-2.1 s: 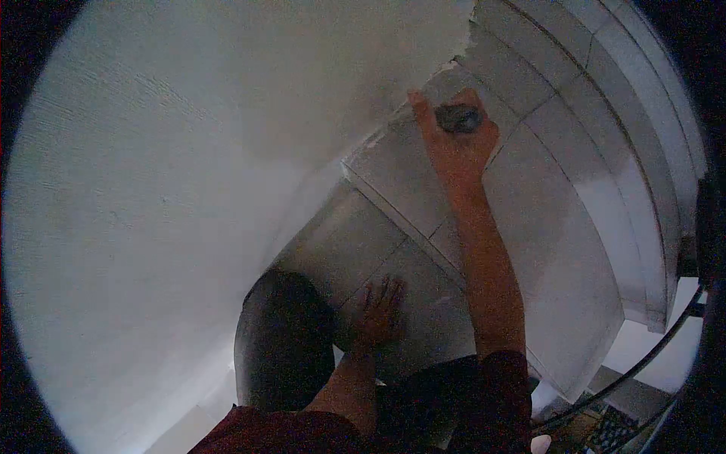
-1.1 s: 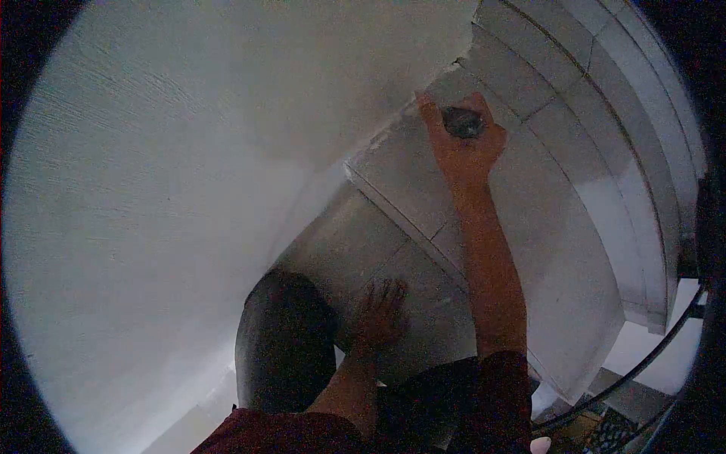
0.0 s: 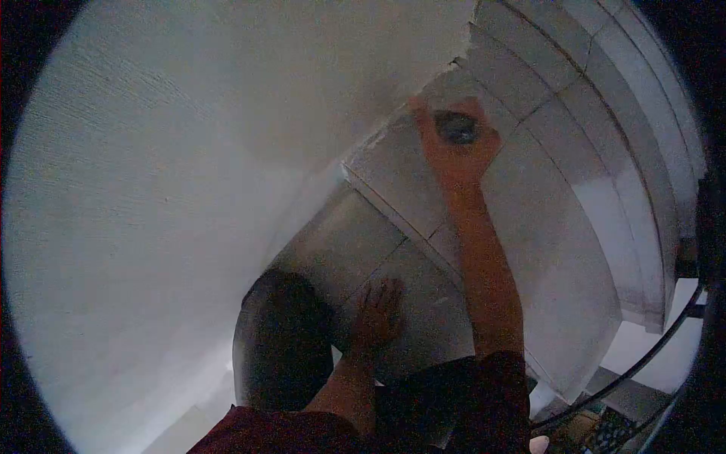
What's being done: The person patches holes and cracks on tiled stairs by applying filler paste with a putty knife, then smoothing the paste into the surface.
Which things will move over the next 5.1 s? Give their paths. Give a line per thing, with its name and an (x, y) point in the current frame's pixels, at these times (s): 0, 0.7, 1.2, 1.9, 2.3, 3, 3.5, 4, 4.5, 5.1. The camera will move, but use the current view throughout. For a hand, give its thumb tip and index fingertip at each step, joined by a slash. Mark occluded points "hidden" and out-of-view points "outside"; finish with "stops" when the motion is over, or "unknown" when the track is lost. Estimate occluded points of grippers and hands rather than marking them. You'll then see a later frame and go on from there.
putty knife with dark handle: (434, 123) (474, 100) (469, 208) (492, 223) (496, 225) (494, 226) (499, 235) (490, 211) (486, 211) (483, 212)
left hand: (402, 320)/(400, 284) (388, 317)/(388, 283) (356, 297)/(354, 261) (373, 313)/(368, 278) (376, 310)/(373, 277) (375, 311)/(371, 276) (376, 312)/(371, 278) (377, 312)/(373, 276) (380, 316)/(374, 278) (387, 324)/(384, 285)
right hand: (414, 103)/(441, 117) (496, 82)/(498, 97) (505, 204)/(508, 202) (516, 222)/(523, 222) (519, 220)/(521, 219) (516, 219)/(515, 224) (534, 236)/(526, 238) (513, 208)/(515, 215) (515, 215)/(514, 220) (501, 225)/(508, 221)

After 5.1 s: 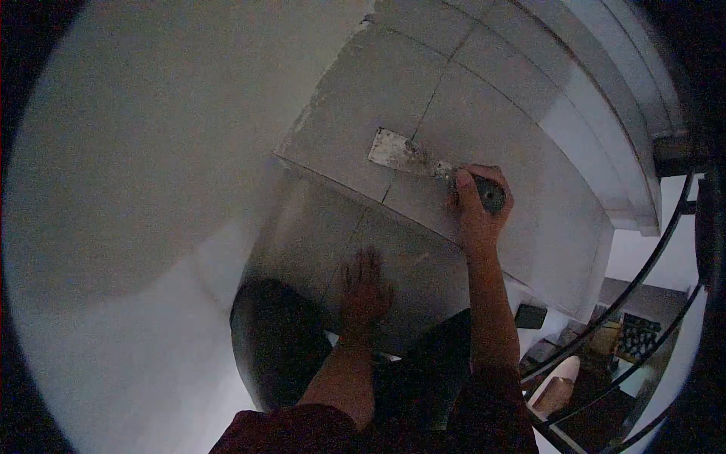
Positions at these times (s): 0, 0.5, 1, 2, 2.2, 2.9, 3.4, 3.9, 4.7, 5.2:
putty knife with dark handle: (438, 169) (438, 171) (439, 167) (426, 171) (424, 170) (422, 174) (445, 167) (446, 150) (422, 157) (411, 165)
right hand: (457, 175)/(462, 171) (460, 175)/(464, 173) (459, 173)/(462, 170) (448, 175)/(452, 171) (445, 175)/(449, 171) (444, 175)/(447, 170) (470, 168)/(470, 166) (483, 165)/(479, 153) (436, 165)/(444, 165) (423, 165)/(433, 169)

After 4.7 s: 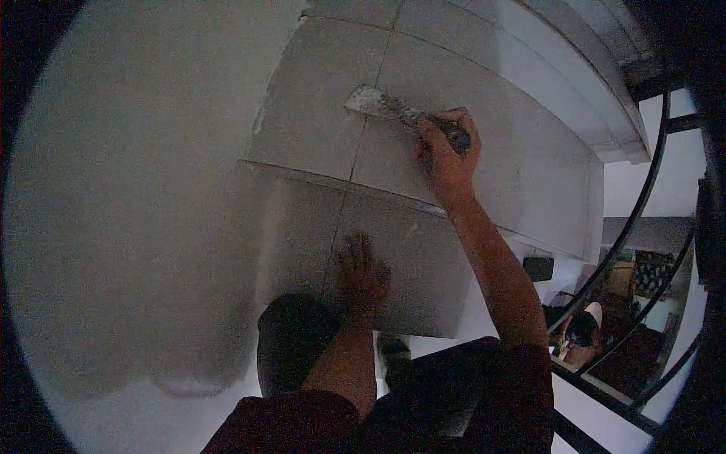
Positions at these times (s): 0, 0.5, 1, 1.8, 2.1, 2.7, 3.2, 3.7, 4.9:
putty knife with dark handle: (408, 117) (400, 126) (489, 108) (495, 99) (512, 94) (485, 109) (457, 128) (462, 137) (441, 149)
left hand: (385, 268)/(361, 239) (384, 272)/(360, 241) (384, 267)/(360, 237) (387, 268)/(365, 243) (391, 271)/(365, 243) (338, 292)/(324, 265) (331, 292)/(312, 267) (339, 298)/(339, 272) (329, 300)/(318, 275)
right hand: (425, 121)/(433, 121) (413, 123)/(423, 125) (514, 104)/(511, 103) (522, 74)/(518, 82) (546, 90)/(529, 93) (522, 91)/(506, 98) (491, 101)/(479, 96) (474, 124)/(490, 95) (503, 131)/(482, 146)

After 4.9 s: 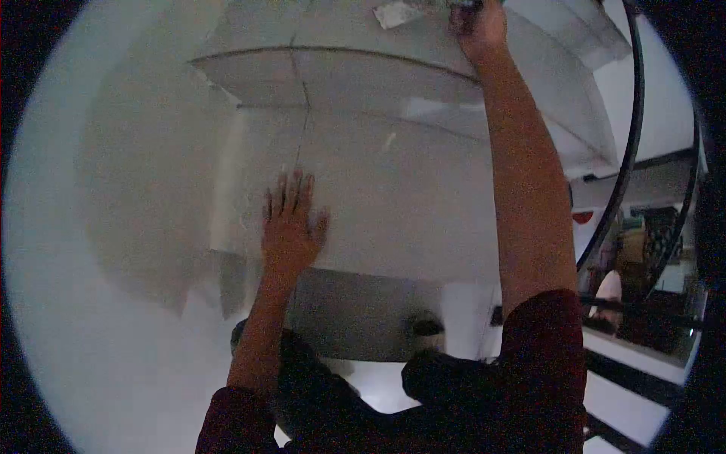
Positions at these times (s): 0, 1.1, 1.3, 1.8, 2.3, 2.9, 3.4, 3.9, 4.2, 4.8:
putty knife with dark handle: (431, 6) (448, 236) (445, 228) (436, 229) (416, 245) (396, 228) (395, 229) (395, 221) (404, 228) (436, 195)
left hand: (324, 211)/(309, 176) (307, 232)/(284, 196) (319, 239)/(299, 200) (332, 243)/(309, 204) (325, 240)/(304, 204) (320, 238)/(300, 205) stops
right hand: outside (488, 233)/(483, 233) (476, 226)/(474, 227) (431, 239)/(446, 229) (389, 255)/(408, 241) (365, 237)/(387, 241) (363, 236)/(383, 244) (362, 232)/(378, 240) (378, 235)/(389, 234) (433, 207)/(442, 200)

